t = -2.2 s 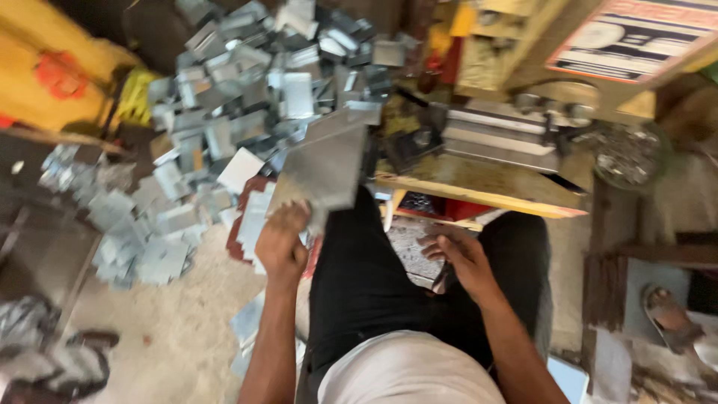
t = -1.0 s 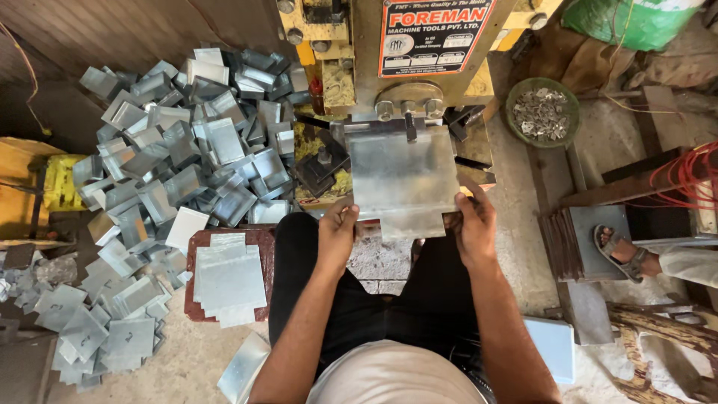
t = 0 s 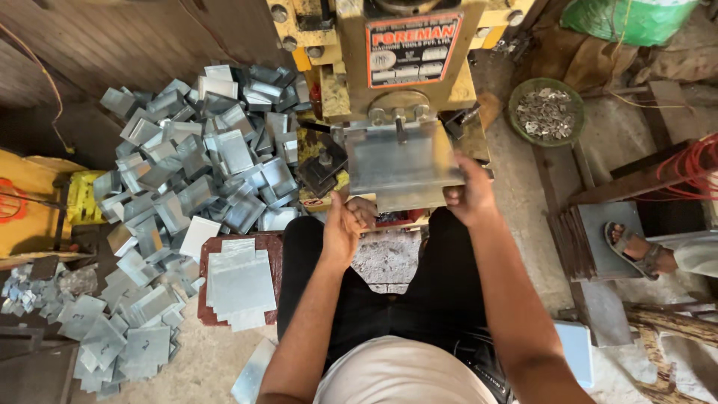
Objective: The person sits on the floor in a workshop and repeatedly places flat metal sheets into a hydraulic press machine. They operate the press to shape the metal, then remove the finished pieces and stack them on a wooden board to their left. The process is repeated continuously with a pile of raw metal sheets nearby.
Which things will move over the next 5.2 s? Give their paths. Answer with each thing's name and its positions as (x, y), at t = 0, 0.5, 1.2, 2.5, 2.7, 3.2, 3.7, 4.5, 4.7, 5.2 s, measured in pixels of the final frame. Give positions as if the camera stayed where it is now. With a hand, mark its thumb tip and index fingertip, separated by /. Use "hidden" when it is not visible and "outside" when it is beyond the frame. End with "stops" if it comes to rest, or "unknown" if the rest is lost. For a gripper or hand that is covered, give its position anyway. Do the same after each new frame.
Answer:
notched galvanized metal sheet: (402, 165) (414, 188) (401, 163) (398, 152) (434, 154) (400, 158) (392, 163) (400, 140) (397, 151) (400, 168)
left hand: (329, 195)/(366, 193) (391, 213)/(380, 192) (352, 194)/(364, 193) (356, 192)/(383, 190) (381, 201)/(398, 190) (380, 203)/(377, 188) (360, 196)/(359, 185) (398, 191)/(400, 187) (407, 168)/(409, 178) (398, 192)/(417, 216)
right hand: (456, 152)/(449, 163) (415, 317)/(396, 311) (456, 198)/(461, 173) (453, 145)/(450, 155) (485, 166)/(476, 167) (405, 213)/(390, 204) (400, 200)/(393, 206) (417, 201)/(413, 200) (450, 197)/(425, 202) (475, 183)/(441, 188)

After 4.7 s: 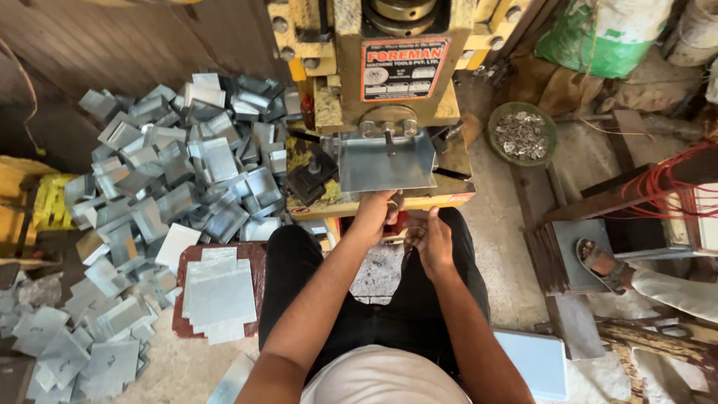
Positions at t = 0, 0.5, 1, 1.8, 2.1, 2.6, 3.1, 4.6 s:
notched galvanized metal sheet: (386, 164) (389, 181) (407, 194) (386, 161) (394, 162) (395, 170) (359, 242) (129, 170)
notched galvanized metal sheet: (222, 297) (222, 297) (222, 297) (222, 297) (222, 297) (222, 297) (222, 297) (223, 238)
left hand: (395, 181)/(397, 191) (387, 204)/(404, 228) (321, 202)/(351, 197) (354, 196)/(340, 173) (356, 190)/(329, 173) (363, 218)/(347, 194) (321, 264)/(310, 248) (213, 302)/(214, 282)
right hand: (437, 211)/(412, 215) (460, 197)/(428, 201) (440, 191)/(454, 174) (409, 190)/(429, 169) (412, 188)/(438, 169) (441, 195)/(457, 176) (395, 257)/(402, 221) (353, 267)/(345, 267)

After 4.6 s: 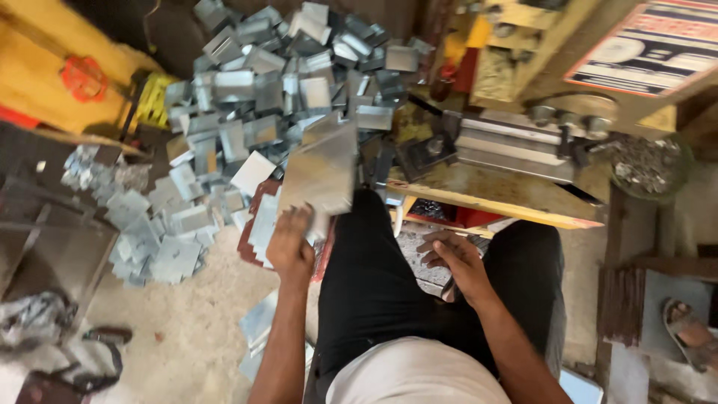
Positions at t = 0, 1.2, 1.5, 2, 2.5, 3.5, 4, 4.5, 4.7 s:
notched galvanized metal sheet: (321, 174) (494, 177) (494, 176) (509, 156) (534, 172) (488, 168) (506, 146) (551, 171) (520, 167)
left hand: (298, 232)/(305, 214) (441, 194)/(444, 184) (437, 187)/(445, 184) (419, 169)/(444, 179) (442, 186)/(468, 191) (433, 183)/(439, 179) (408, 164)/(441, 172) (457, 184)/(472, 189) (460, 183)/(460, 178)
right hand: (437, 244)/(427, 240) (540, 215)/(556, 192) (550, 210)/(551, 188) (599, 212)/(570, 185) (568, 199)/(566, 184) (536, 211)/(539, 191) (588, 190)/(550, 188) (544, 202)/(551, 188) (513, 207)/(503, 201)

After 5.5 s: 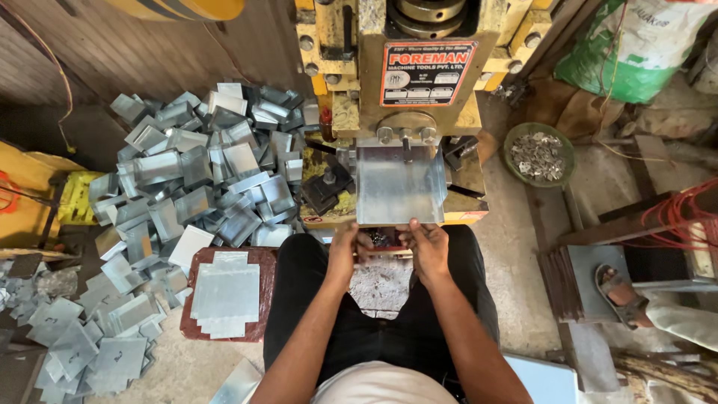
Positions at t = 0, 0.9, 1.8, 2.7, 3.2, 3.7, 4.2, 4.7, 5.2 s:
notched galvanized metal sheet: (401, 189) (412, 227) (399, 170) (408, 208) (289, 216) (144, 178) stops
notched galvanized metal sheet: (226, 294) (226, 294) (226, 294) (226, 294) (226, 294) (221, 300) (227, 300) (233, 299) (243, 293)
left hand: (353, 223)/(363, 219) (370, 224)/(384, 225) (371, 203)/(356, 176) (363, 241)/(360, 226) (265, 258)/(278, 248) (250, 306)/(202, 312) (257, 333)/(211, 329) (259, 332)/(217, 329) (267, 324)/(257, 306)
right hand: (413, 219)/(406, 222) (482, 206)/(442, 194) (422, 200)/(441, 178) (452, 210)/(463, 202) (354, 288)/(345, 239) (357, 287)/(351, 269) (355, 291)/(351, 275) (349, 291)/(344, 276) (344, 292)/(340, 277)

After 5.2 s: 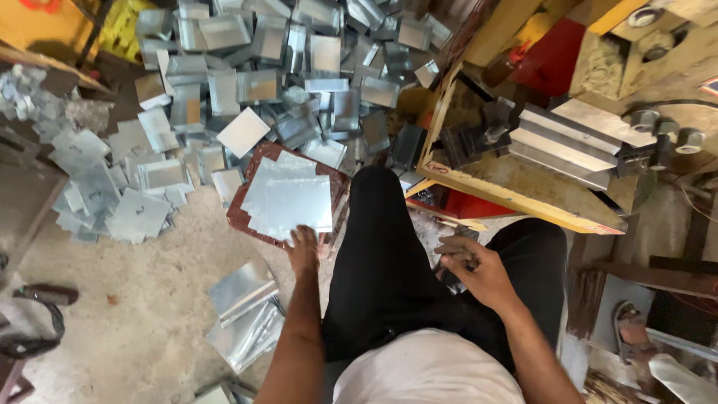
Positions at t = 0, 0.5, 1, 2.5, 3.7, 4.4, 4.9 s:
notched galvanized metal sheet: (295, 203) (296, 206) (292, 192) (535, 171) (542, 154) (529, 178) (539, 172)
left hand: (309, 242)/(305, 221) (337, 231)/(318, 203) (320, 214)/(303, 199) (473, 175)/(476, 168) (471, 160)/(492, 162) (477, 174)/(477, 170) (471, 181)/(477, 178)
right hand: (445, 260)/(442, 241) (454, 261)/(450, 245) (458, 255)/(456, 240) (567, 216)/(578, 194) (595, 179)/(584, 176) (584, 218)/(569, 213) (602, 220)/(560, 204)

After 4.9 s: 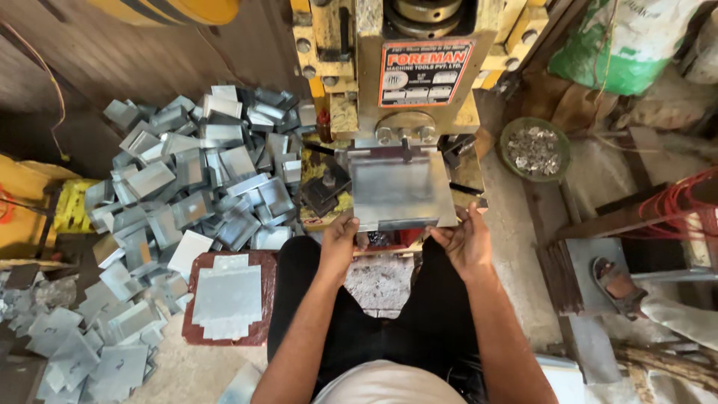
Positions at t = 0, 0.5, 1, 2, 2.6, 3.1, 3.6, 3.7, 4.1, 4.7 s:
notched galvanized metal sheet: (401, 192) (401, 188) (428, 184) (397, 181) (395, 171) (402, 202) (396, 170) (396, 169) (398, 162) (403, 218)
left hand: (357, 221)/(364, 215) (339, 210)/(361, 214) (366, 219)/(380, 209) (377, 247)/(388, 249) (398, 190)/(408, 203) (349, 216)/(365, 205) (363, 202)/(352, 179) (363, 200)/(351, 178) (366, 192)/(349, 182) (357, 244)/(361, 239)
right hand: (473, 205)/(442, 206) (481, 195)/(438, 209) (457, 196)/(458, 183) (409, 214)/(401, 217) (454, 212)/(424, 217) (436, 211)/(448, 195) (418, 199)/(440, 170) (417, 197)/(438, 175) (418, 193)/(438, 175) (447, 212)/(453, 205)

